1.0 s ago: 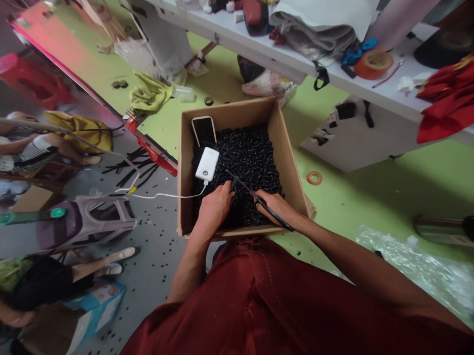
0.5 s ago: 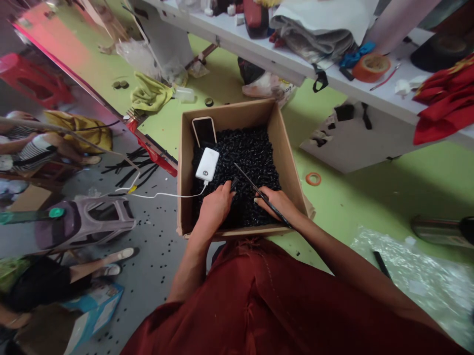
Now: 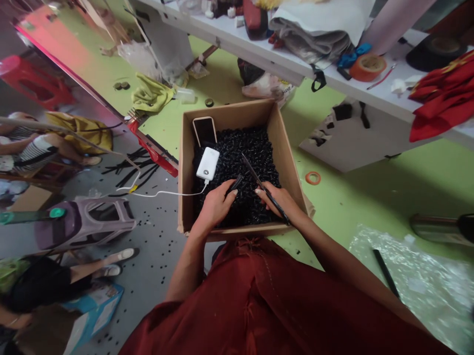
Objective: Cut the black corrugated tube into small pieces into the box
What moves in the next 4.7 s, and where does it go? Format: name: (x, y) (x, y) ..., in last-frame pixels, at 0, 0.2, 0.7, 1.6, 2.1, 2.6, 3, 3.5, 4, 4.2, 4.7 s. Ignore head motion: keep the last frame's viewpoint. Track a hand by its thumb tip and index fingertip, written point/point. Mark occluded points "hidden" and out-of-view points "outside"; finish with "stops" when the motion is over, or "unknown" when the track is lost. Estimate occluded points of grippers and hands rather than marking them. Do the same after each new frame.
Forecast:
black corrugated tube: (234, 185) (233, 186) (226, 181) (228, 146) (227, 158) (234, 165) (236, 167) (238, 169) (242, 171) (242, 172) (240, 175)
left hand: (235, 191)/(237, 181) (235, 192)/(238, 181) (227, 188)/(229, 179) (222, 159)/(224, 147) (227, 167)/(224, 163) (231, 173)/(229, 167) (232, 176)/(230, 168) (235, 177)/(235, 168) (239, 179)/(238, 170) (239, 180)/(238, 170) (237, 181)/(236, 174)
right hand: (257, 192)/(257, 192) (255, 194)/(257, 189) (254, 195)/(257, 193) (257, 191)/(259, 192) (257, 190)/(260, 179) (258, 191)/(259, 180) (256, 195)/(257, 183) (255, 194)/(256, 185) (256, 190)/(255, 188) (257, 193)/(256, 191) (262, 196)/(258, 196)

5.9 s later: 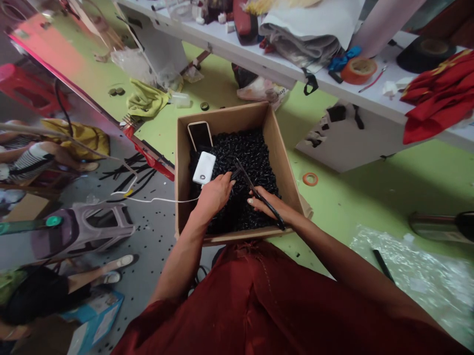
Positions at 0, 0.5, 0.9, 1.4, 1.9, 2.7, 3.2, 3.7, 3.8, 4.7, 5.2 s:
left hand: (233, 182)/(231, 175) (234, 183)/(233, 176) (235, 185)/(234, 176) (236, 186)/(234, 181) (235, 188)/(231, 188) (229, 179)/(228, 173) (233, 183)/(233, 177) (237, 185)/(236, 178) (237, 185)/(236, 178) (231, 181)/(231, 173) (228, 183)/(230, 173)
right hand: (248, 201)/(250, 195) (248, 201)/(249, 196) (249, 200)/(251, 200) (257, 201)/(255, 201) (257, 201)/(256, 203) (250, 200)/(251, 196) (247, 201)/(248, 197) (248, 201)/(250, 198) (249, 200)/(251, 199) (255, 198)/(255, 197) (249, 201)/(251, 199)

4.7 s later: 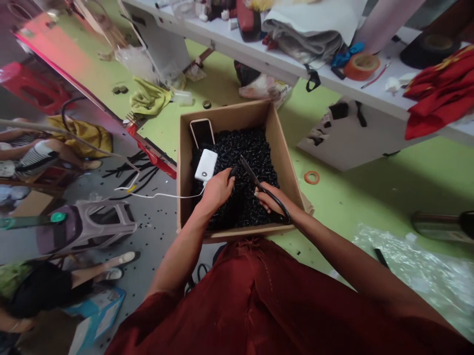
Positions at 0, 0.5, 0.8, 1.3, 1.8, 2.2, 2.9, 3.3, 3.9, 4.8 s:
black scissors: (258, 184) (254, 187) (253, 189) (255, 190) (254, 192) (255, 190) (247, 188) stops
black corrugated tube: (234, 172) (233, 172) (234, 175) (236, 177) (235, 182) (236, 179) (227, 175) (227, 178) (228, 176) (231, 180)
left hand: (233, 178)/(233, 170) (230, 180)/(231, 170) (232, 182)/(233, 174) (234, 184)/(235, 178) (233, 186)/(232, 183) (232, 186)/(233, 177) (226, 179)/(227, 176) (226, 179)/(225, 177) (228, 182)/(224, 186) (232, 185)/(227, 188)
right hand: (256, 195)/(256, 194) (250, 197)/(252, 196) (248, 198)/(251, 196) (253, 198)/(256, 200) (254, 200)/(257, 203) (249, 197)/(255, 200) (242, 197)/(246, 199) (242, 196)/(247, 199) (248, 197)/(252, 200) (247, 197)/(253, 203)

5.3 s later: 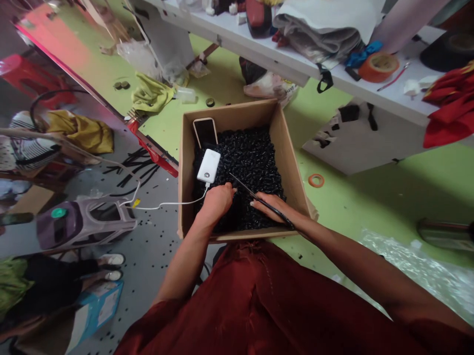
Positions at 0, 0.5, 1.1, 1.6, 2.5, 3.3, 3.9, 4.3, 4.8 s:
black scissors: (254, 195) (259, 190) (253, 194) (253, 196) (252, 194) (252, 199) (254, 197) (258, 190) (261, 182)
black corrugated tube: (234, 185) (232, 184) (229, 180) (233, 181) (234, 182) (232, 186) (231, 185) (228, 179) (236, 160)
left hand: (234, 190)/(228, 193) (233, 188)/(227, 191) (230, 186)/(225, 188) (233, 188)/(228, 189) (235, 188)/(230, 190) (233, 191)/(228, 193) (232, 190)/(227, 192) (227, 185)/(231, 178) (236, 164)/(238, 152)
right hand: (251, 204)/(258, 207) (254, 194)/(261, 203) (250, 202)/(252, 205) (249, 204)/(252, 207) (250, 201)/(258, 206) (250, 205)/(254, 206) (251, 203)/(255, 205) (252, 196)/(257, 202) (256, 188)/(257, 192)

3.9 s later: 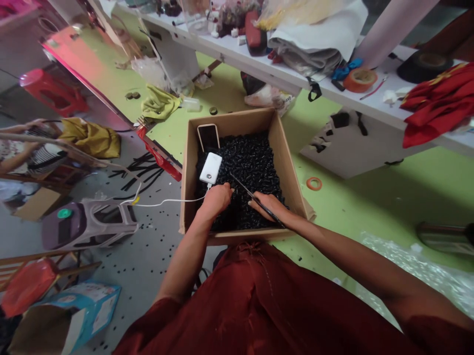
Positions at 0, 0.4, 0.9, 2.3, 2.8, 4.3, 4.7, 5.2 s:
black scissors: (253, 197) (257, 190) (260, 182) (261, 184) (260, 185) (261, 182) (259, 183) (258, 185)
black corrugated tube: (232, 185) (229, 178) (237, 160) (215, 216) (214, 217) (215, 209) (212, 212) (212, 213)
left hand: (233, 190)/(228, 192) (228, 183)/(232, 178) (237, 163)/(238, 154) (241, 171)/(243, 169) (244, 174)/(246, 170) (240, 172)/(243, 168) (237, 170)/(238, 173) (243, 174)/(240, 181)
right hand: (251, 203)/(255, 205) (251, 195)/(257, 201) (255, 188)/(257, 191) (255, 190)/(255, 188) (253, 191)/(254, 187) (257, 188)/(258, 193) (256, 189)/(255, 192) (253, 192)/(254, 193)

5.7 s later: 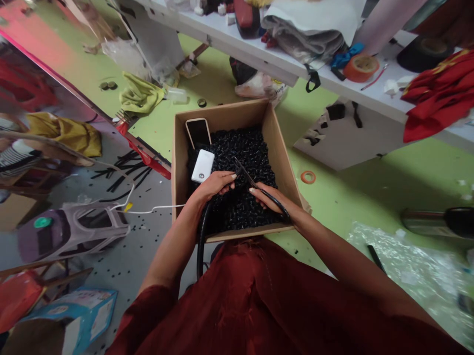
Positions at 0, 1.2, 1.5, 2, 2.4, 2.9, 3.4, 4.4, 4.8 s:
left hand: (237, 177)/(235, 185) (229, 171)/(229, 173) (232, 171)/(235, 168) (235, 175)/(239, 175) (236, 176)/(239, 178) (234, 177)/(235, 184) (231, 176)/(235, 177) (229, 165)/(231, 165) (233, 171)/(236, 166)
right hand: (250, 191)/(257, 197) (252, 187)/(256, 192) (250, 189)/(251, 190) (249, 193)/(252, 196) (248, 192)/(255, 197) (249, 193)/(258, 199) (252, 187)/(258, 193) (252, 188)/(256, 191) (250, 192)/(251, 188)

